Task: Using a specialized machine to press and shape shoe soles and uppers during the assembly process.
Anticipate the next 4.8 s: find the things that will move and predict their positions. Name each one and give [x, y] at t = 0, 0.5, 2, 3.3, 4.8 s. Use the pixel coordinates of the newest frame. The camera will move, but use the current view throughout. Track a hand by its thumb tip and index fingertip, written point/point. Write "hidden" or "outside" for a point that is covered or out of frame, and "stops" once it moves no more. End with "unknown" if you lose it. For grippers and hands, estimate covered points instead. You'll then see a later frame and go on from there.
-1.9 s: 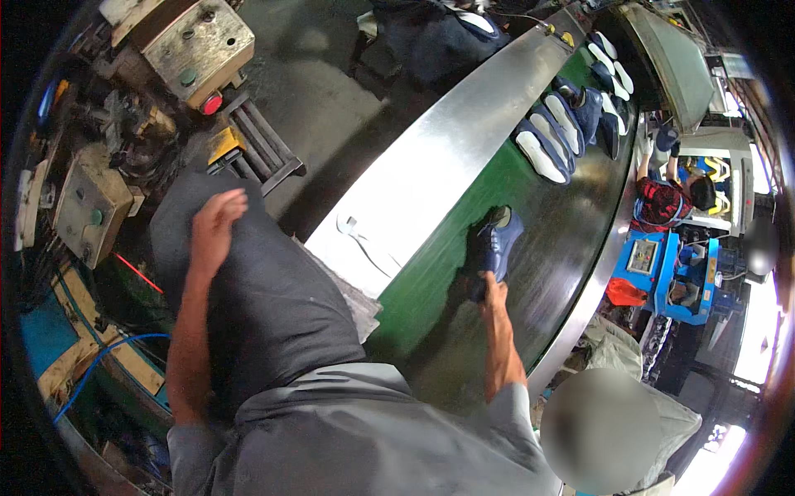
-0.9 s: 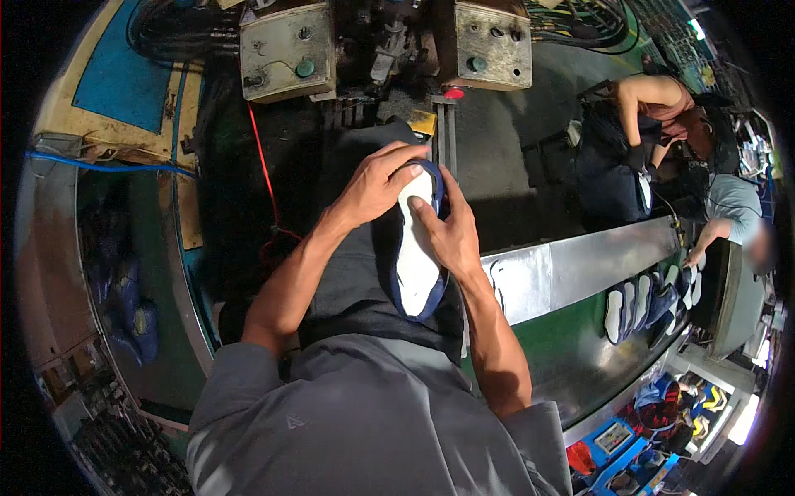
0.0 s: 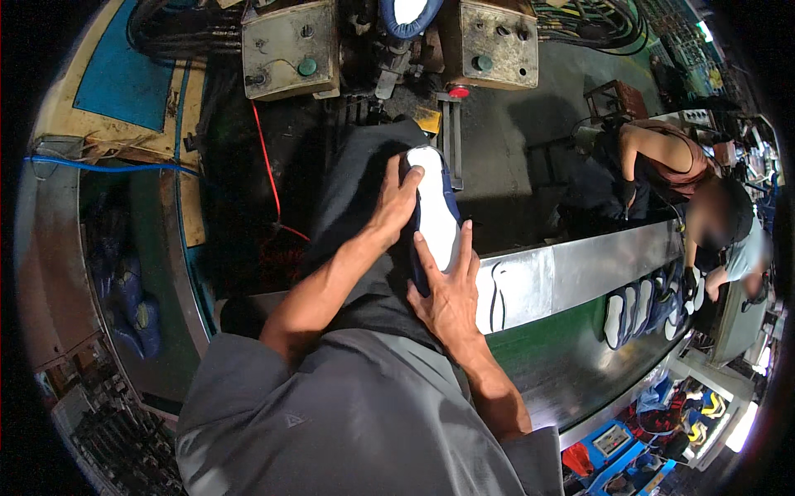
navy shoe with white insole: [432, 217] [433, 206] outside [418, 4] hidden
navy shoe with white insole: [410, 14] [410, 14] [321, 16] [333, 188] [374, 121]
left hand: [418, 169]/[408, 156] [403, 149]/[407, 145] [286, 31]/[324, 20] [314, 187]/[322, 174] [369, 140]/[338, 103]
right hand: [416, 288]/[419, 236] [429, 279]/[418, 239] [425, 7]/outside [388, 66]/[399, 55] outside

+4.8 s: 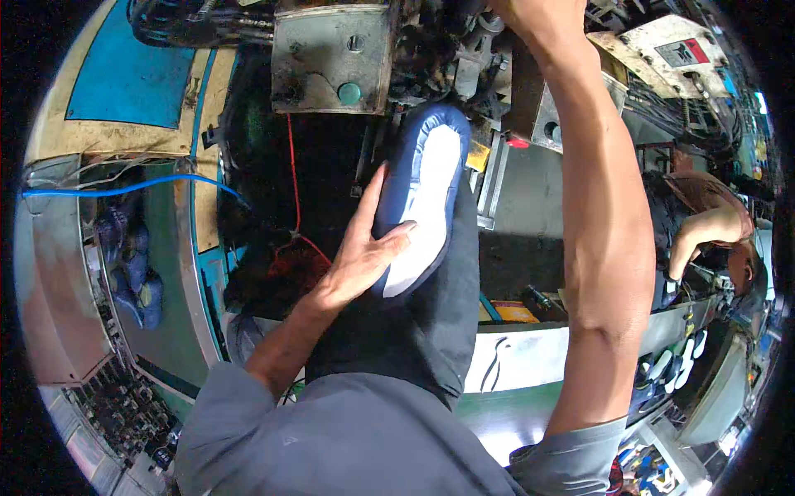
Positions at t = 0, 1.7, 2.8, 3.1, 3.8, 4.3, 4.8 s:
navy shoe with white insole: [421, 201] hidden hidden hidden hidden [155, 299] [155, 299]
navy shoe with white insole: [606, 396] [606, 396] [602, 390] [588, 403] [530, 419] [490, 322] [441, 339]
left hand: [410, 232]/[382, 166] [242, 194]/[241, 181] [246, 188]/[252, 176] [357, 183]/[366, 174] [483, 295]/[502, 283] [492, 310]/[496, 268] [457, 278]/[466, 263]
right hand: outside [518, 337]/[520, 328] [574, 395]/[585, 397] [557, 400]/[559, 408] [517, 402]/[530, 401] [516, 340]/[502, 307] [460, 335]/[485, 304]

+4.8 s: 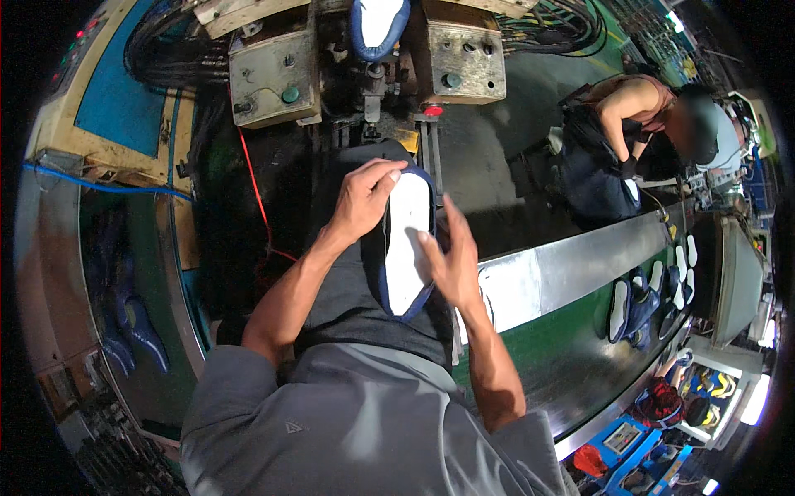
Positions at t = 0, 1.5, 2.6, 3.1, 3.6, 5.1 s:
navy shoe with white insole: [407, 243] [376, 201] [376, 200] [382, 194] [388, 200] [369, 205]
metal lasting pliers: hidden hidden [407, 192] [419, 196] [404, 174] [399, 196]
left hand: [397, 173]/[402, 164] [376, 218]/[370, 197] [389, 219]/[360, 191] [393, 205]/[370, 188] [396, 193]/[371, 186] [382, 231]/[359, 199]
right hand: [423, 233]/[437, 207] [476, 247]/[490, 236] [422, 205]/[435, 203] [427, 211]/[443, 216] [418, 188]/[431, 191] [412, 219]/[429, 217]

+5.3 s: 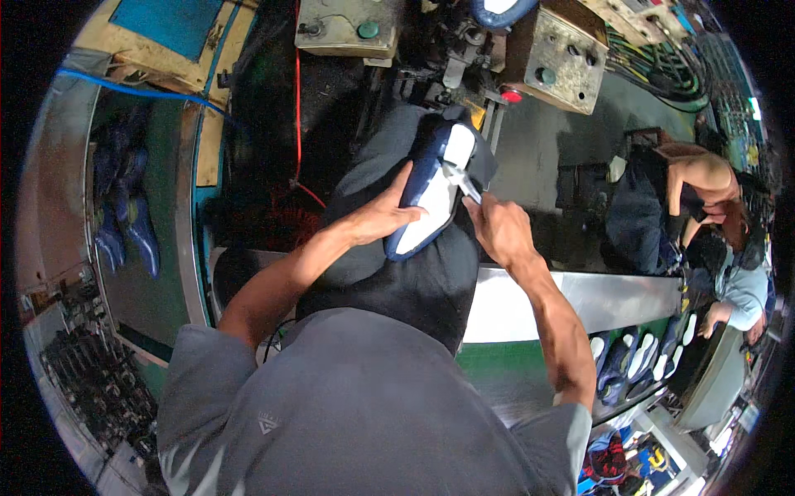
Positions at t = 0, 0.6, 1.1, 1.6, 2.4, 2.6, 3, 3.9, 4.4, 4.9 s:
navy shoe with white insole: [431, 190] [406, 182] [453, 198] [453, 196] [448, 195] [453, 203] [448, 207] [438, 213] [441, 206] [464, 216]
metal lasting pliers: [465, 184] [522, 207] [460, 234] [455, 229] [483, 224] [479, 202] [481, 208] [492, 169] [471, 185] [500, 304]
left hand: [426, 209]/[412, 158] [403, 156]/[417, 101] [425, 243]/[420, 197] [425, 233]/[416, 186] [438, 210]/[428, 173] [446, 212]/[428, 189] [454, 195]/[449, 165] [440, 214]/[449, 162] [443, 218]/[445, 162] [449, 234]/[480, 191]
right hand: [468, 199]/[485, 207] [511, 223]/[507, 244] [476, 259]/[483, 251] [465, 243]/[478, 236] [481, 244]/[491, 256] [484, 224]/[494, 231] [479, 223]/[492, 238] [491, 187]/[500, 205] [473, 209]/[485, 222] [504, 296]/[529, 285]

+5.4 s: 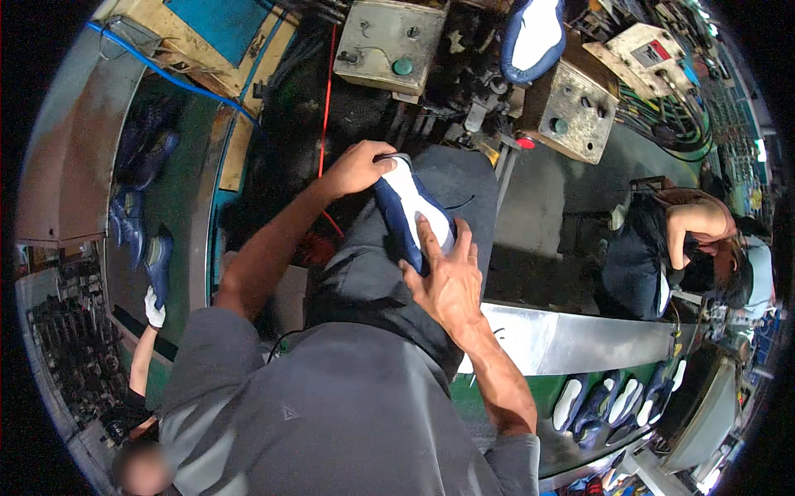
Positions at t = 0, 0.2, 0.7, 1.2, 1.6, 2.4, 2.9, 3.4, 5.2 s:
navy shoe with white insole: [535, 35] [535, 35] [535, 35] [512, 25] [372, 145] [408, 204] [411, 199] [460, 163] hidden
navy shoe with white insole: [412, 213] [404, 212] [466, 212] [618, 36] outside outside outside hidden [662, 88]
left hand: [394, 165]/[394, 150] [381, 159]/[384, 157] [424, 113]/[427, 104] [497, 20]/[501, 7] [342, 135]/[375, 140] [395, 216]/[398, 174] [398, 209]/[403, 169] [441, 183]/[438, 145] [489, 256]/[496, 256]
right hand: [413, 271]/[421, 220] [413, 287]/[396, 236] [444, 282]/[457, 242] [559, 116]/[580, 73] [521, 60]/[541, 28] [494, 64]/[524, 24] [494, 45]/[522, 8] outside [449, 419]/[454, 426]

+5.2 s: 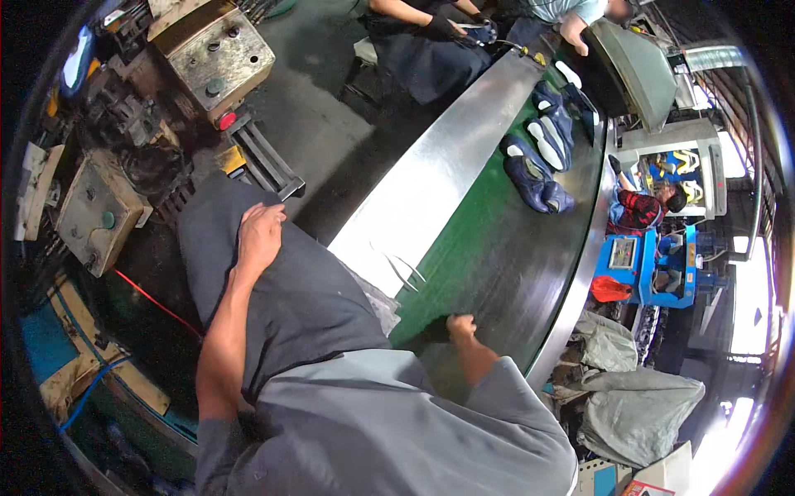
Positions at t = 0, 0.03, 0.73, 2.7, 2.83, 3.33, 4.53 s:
metal lasting pliers: [400, 267] [400, 267] [400, 267] hidden hidden hidden [309, 271]
left hand: [212, 256]/[216, 247] [219, 249]/[223, 241] [202, 264]/[206, 254] [72, 256]/[69, 247] unknown
right hand: [382, 318]/[390, 315] [391, 325]/[401, 327] [384, 314]/[390, 320] [130, 274]/[116, 259] [160, 281]/[148, 270] [128, 195]/[122, 190] [311, 280]/[322, 253]

